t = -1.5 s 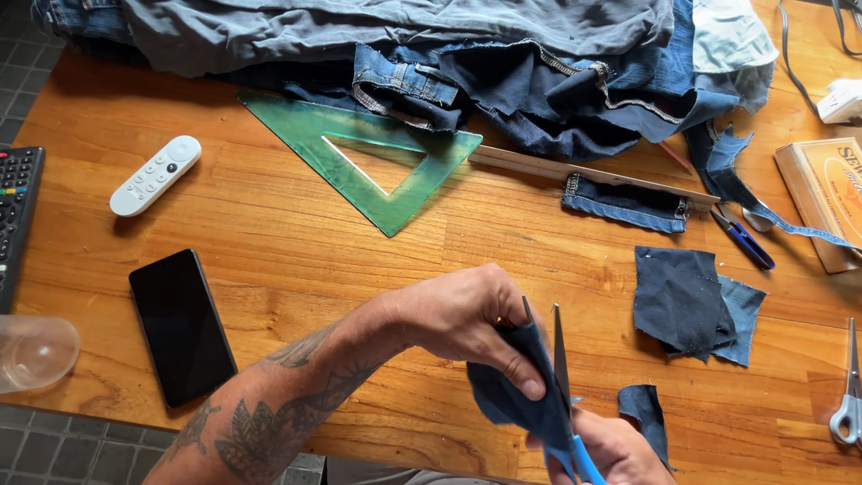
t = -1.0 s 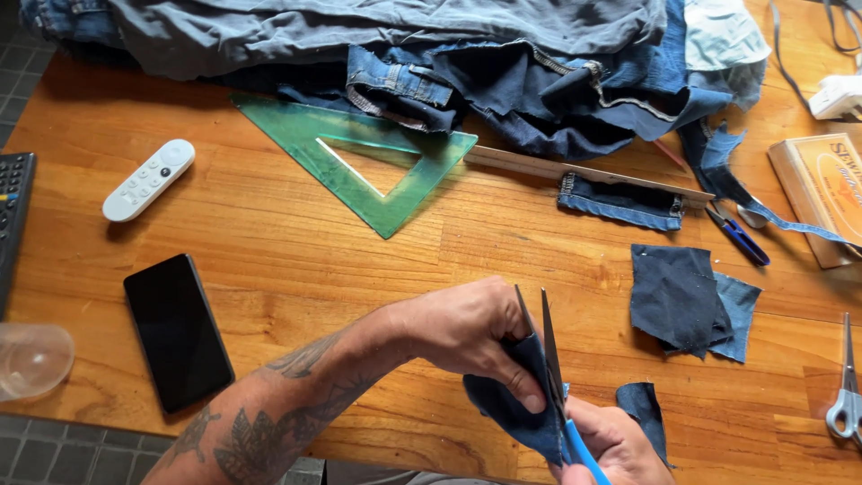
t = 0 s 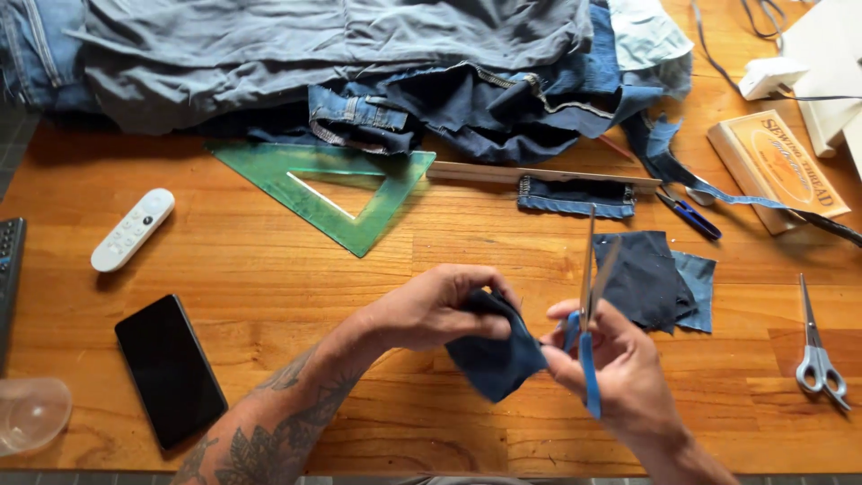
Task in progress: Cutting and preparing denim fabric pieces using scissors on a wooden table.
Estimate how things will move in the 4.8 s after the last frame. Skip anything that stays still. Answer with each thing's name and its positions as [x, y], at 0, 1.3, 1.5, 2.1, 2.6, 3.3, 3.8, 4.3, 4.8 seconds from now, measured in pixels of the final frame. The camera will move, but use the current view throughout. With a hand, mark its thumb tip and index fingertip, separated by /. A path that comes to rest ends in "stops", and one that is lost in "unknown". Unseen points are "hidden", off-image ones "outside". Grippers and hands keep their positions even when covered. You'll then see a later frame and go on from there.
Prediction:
blue-handled scissors: [587, 323] [786, 312] [777, 309] [779, 327] stops
blue denim square: [496, 353] [466, 329] [470, 331] [475, 322] [479, 317] [442, 339] stops
dark navy denim square: hidden [562, 305] [562, 305] [562, 305] [540, 302] [523, 334] [517, 327] [515, 327] [511, 340]
left hand: [504, 327]/[510, 314] [472, 361]/[482, 306] [472, 338]/[481, 270] [476, 296]/[478, 289] [491, 332]/[488, 287] [478, 388]/[479, 326] [496, 424]/[483, 354] [494, 423]/[487, 377] [496, 424]/[489, 385]
right hand: [542, 356]/[549, 315] [773, 348]/[794, 322] [748, 349]/[776, 348] [777, 354]/[807, 360] [542, 342]/[543, 329] [516, 386]/[508, 353] [518, 370]/[511, 355] [507, 386]/[495, 358] [496, 359]/[482, 321]

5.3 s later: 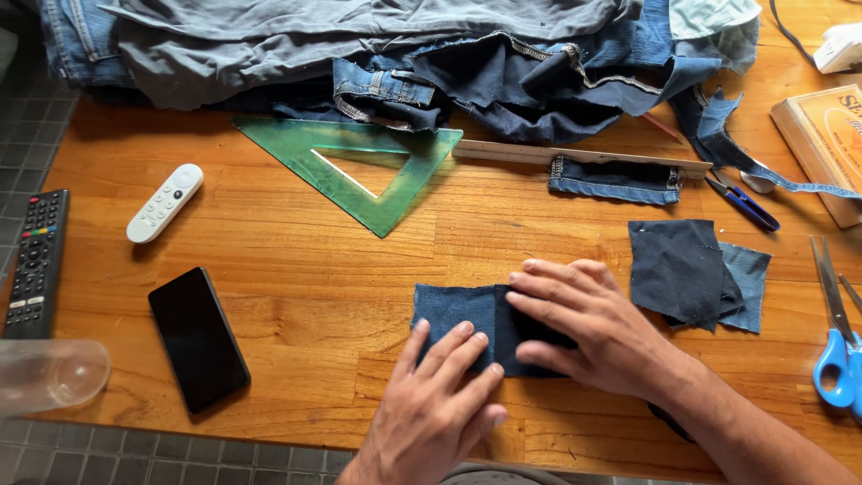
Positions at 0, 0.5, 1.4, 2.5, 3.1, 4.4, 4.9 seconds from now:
blue denim square: [454, 321] [457, 339] [481, 338] [505, 298] [502, 289] [512, 286] [519, 274]
dark navy denim square: [533, 330] [536, 341] [528, 355] hidden hidden hidden hidden
left hand: [505, 405]/[496, 371] [482, 309]/[477, 277] [500, 311]/[513, 306] [486, 258]/[461, 243] [488, 263]/[483, 226] [490, 266]/[486, 249] [486, 260]/[480, 245]
right hand: [520, 351]/[510, 303] [512, 322]/[514, 283] [533, 331]/[526, 319] [539, 311]/[538, 252] [537, 304]/[547, 295] [553, 293]/[558, 273] [561, 277]/[573, 245]

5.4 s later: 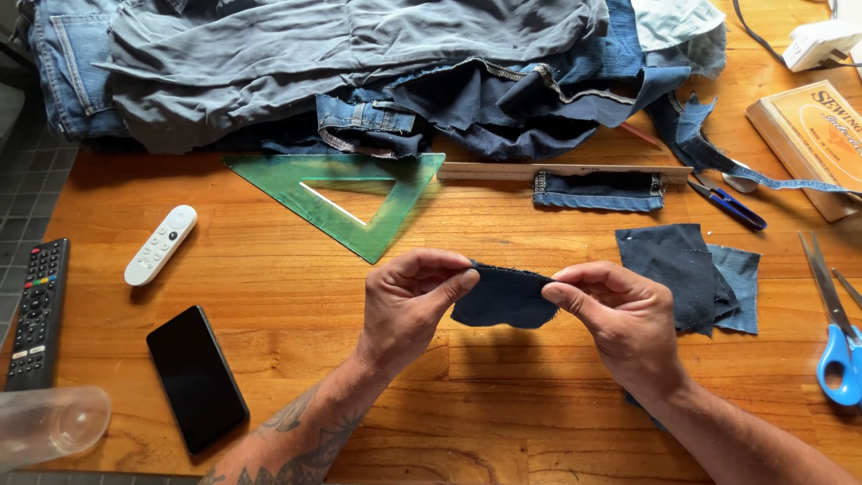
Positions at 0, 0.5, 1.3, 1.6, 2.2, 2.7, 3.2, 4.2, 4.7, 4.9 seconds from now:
blue denim square: [504, 296] [477, 310] [485, 307] [474, 303] [477, 308] [474, 309] [529, 275] stops
bunch of dark denim squares: [671, 272] [671, 272] [671, 272] [671, 272] [671, 272] [671, 272] [671, 272] [666, 296] [552, 309] [556, 311]
left hand: [472, 275]/[462, 253] [464, 263]/[467, 242] [500, 330]/[494, 272] [486, 323]/[491, 259] [490, 357]/[462, 240] [467, 340]/[459, 265] [468, 328]/[458, 245] [549, 339]/[548, 264] [512, 273]/[515, 247] [534, 293]/[528, 265]
right hand: [546, 287]/[551, 273] [522, 312]/[526, 320] [512, 331]/[503, 288] [511, 333]/[505, 281] [518, 344]/[508, 283] [516, 334]/[503, 284] [562, 281]/[561, 251] [659, 273]/[661, 248] [573, 283]/[579, 271] [573, 299]/[576, 291]

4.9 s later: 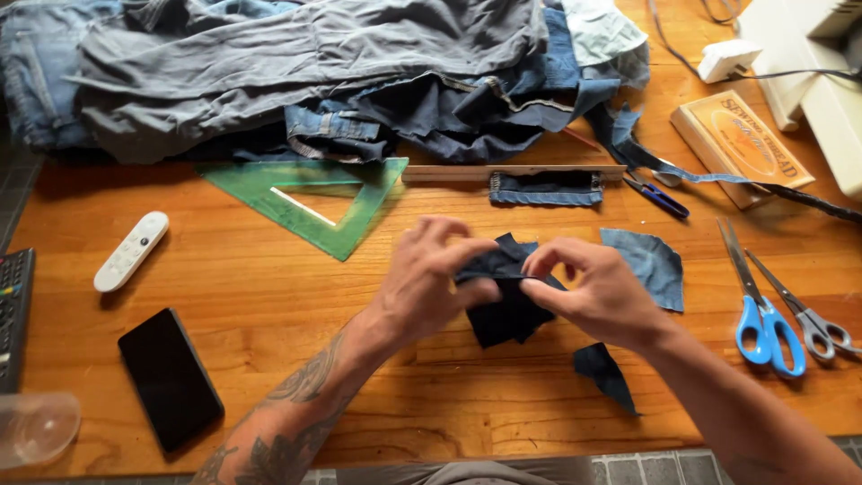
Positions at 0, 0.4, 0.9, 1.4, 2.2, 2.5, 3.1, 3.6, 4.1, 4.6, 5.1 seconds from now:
bunch of dark denim squares: [509, 291] [511, 289] [514, 296] [523, 300] [521, 304] [515, 289] [545, 270] [529, 298] [576, 284] [623, 271] [670, 258]
light blue denim square: [646, 267] [646, 267] [646, 267] [646, 267] [646, 267] [646, 267] [631, 257] [535, 261] [629, 234] [709, 230] [709, 230]
short denim hem strip: [545, 187] [545, 187] [545, 187] [545, 187] [545, 187] [545, 187] [545, 187] [545, 187] [545, 187] [555, 199] [568, 215]
left hand: [492, 279]/[486, 253] [485, 283]/[456, 275] [477, 277]/[468, 282] [498, 299]/[488, 293] [492, 296]/[480, 296] [494, 258]/[487, 250] [556, 285]/[554, 222] [504, 262]/[495, 221] [505, 266]/[498, 225] [513, 222]/[510, 214] [516, 206]/[515, 191]
right hand: [526, 282]/[528, 275] [506, 252]/[508, 235] [508, 261]/[508, 250] [523, 275]/[522, 263] [523, 270]/[524, 264] [537, 261]/[533, 249] [630, 254]/[638, 252] [551, 250]/[560, 222] [627, 265]/[620, 248] [591, 221]/[583, 194] [624, 193]/[616, 195]

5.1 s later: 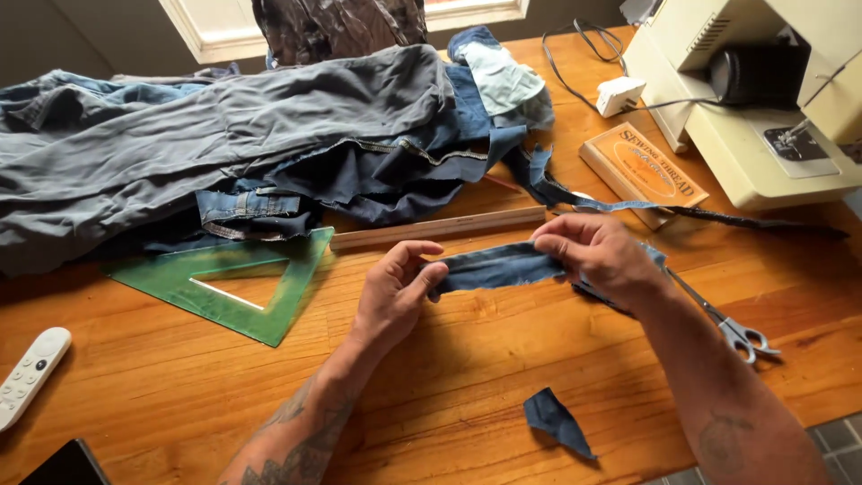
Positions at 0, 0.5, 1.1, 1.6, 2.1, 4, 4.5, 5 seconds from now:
short denim hem strip: [496, 267] [638, 112] [621, 154] stops
long thin denim strip: [593, 205] [593, 205] [613, 181] [683, 14] [611, 86] [537, 104] stops
gray trouser leg panel: [222, 151] [222, 151] [222, 151] [222, 151] [222, 151] [231, 121] [245, 233] [235, 239]
gray trouser leg panel: [215, 100] [215, 100] [215, 100] [215, 100] [215, 100] [296, 72] [301, 178] [201, 156]
left hand: [443, 266]/[440, 251] [448, 270]/[450, 264] stops
right hand: [540, 242]/[534, 244] [667, 99]/[665, 101] [640, 183]/[647, 184] [739, 44]/[741, 63] [618, 123]/[631, 100] outside [535, 100]/[548, 113] [387, 158]/[428, 155]

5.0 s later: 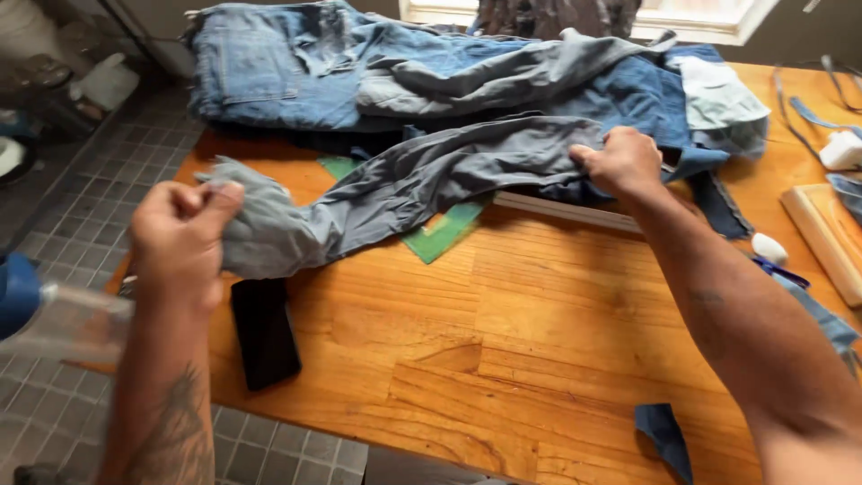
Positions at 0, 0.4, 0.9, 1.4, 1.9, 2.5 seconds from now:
gray trouser leg panel: [411, 175] [470, 199] [528, 235] [538, 201] [529, 204] [530, 224]
left hand: [228, 183]/[194, 205] [274, 225]/[259, 204] [329, 235]/[321, 215] [418, 325]/[396, 252] [469, 349]/[464, 330] [499, 429]/[486, 424]
right hand: [575, 145]/[613, 154] [678, 159]/[686, 149] [807, 163]/[829, 155] [676, 50]/[641, 46] [515, 403]/[507, 388] [569, 414]/[568, 399]

